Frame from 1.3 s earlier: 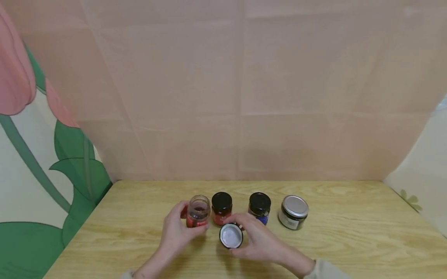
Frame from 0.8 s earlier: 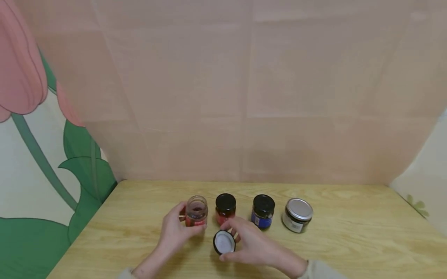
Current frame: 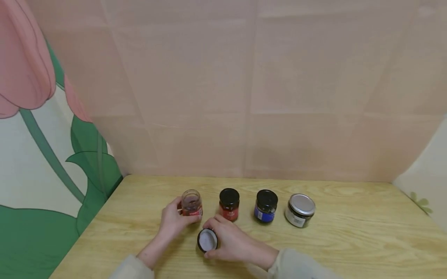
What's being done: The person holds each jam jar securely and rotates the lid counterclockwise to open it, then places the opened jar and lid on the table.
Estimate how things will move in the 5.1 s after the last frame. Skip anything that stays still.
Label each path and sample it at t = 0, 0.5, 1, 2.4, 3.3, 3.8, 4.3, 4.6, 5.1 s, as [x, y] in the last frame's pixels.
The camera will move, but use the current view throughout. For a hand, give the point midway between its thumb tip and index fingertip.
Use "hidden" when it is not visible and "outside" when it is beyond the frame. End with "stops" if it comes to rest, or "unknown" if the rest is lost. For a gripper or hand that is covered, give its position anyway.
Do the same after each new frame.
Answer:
black jar lid with white inside: [207, 240] [200, 243] [198, 244] [200, 248] stops
left hand: [203, 208] [201, 208] [200, 207] [200, 195] [233, 196] [237, 200] [238, 204] [240, 208] [239, 211]
right hand: [212, 242] [205, 247] [203, 248] [220, 244] [250, 226] [259, 223] [261, 222] [261, 222] [264, 221]

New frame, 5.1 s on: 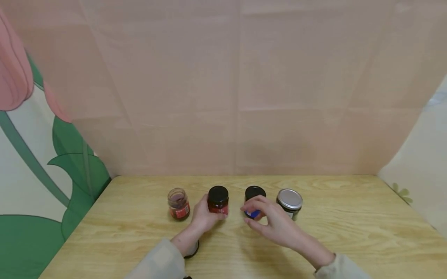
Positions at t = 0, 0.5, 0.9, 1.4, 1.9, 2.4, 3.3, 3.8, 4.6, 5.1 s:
black jar lid with white inside: [218, 195] [218, 194] [219, 191] [228, 193] [235, 200] [238, 202] [239, 202] [238, 202] [237, 200] [240, 197]
right hand: [252, 217] [252, 211] [253, 202] [249, 199] [246, 198] [246, 198] [243, 203] [242, 197] [241, 200] [243, 197]

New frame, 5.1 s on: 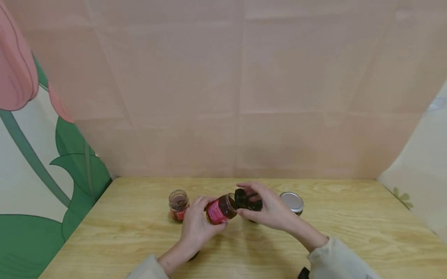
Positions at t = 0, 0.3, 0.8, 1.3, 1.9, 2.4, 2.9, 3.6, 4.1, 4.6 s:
black jar lid with white inside: [242, 199] [243, 201] [246, 210] [242, 220] [237, 236] [235, 239] [231, 243] stops
left hand: [230, 213] [230, 212] [229, 209] [229, 209] [225, 209] [225, 209] [224, 209] [224, 209] [225, 209] [227, 196]
right hand: [245, 199] [248, 202] [251, 210] [249, 222] [242, 240] [239, 242] [237, 245] [234, 249] [234, 250] [238, 246]

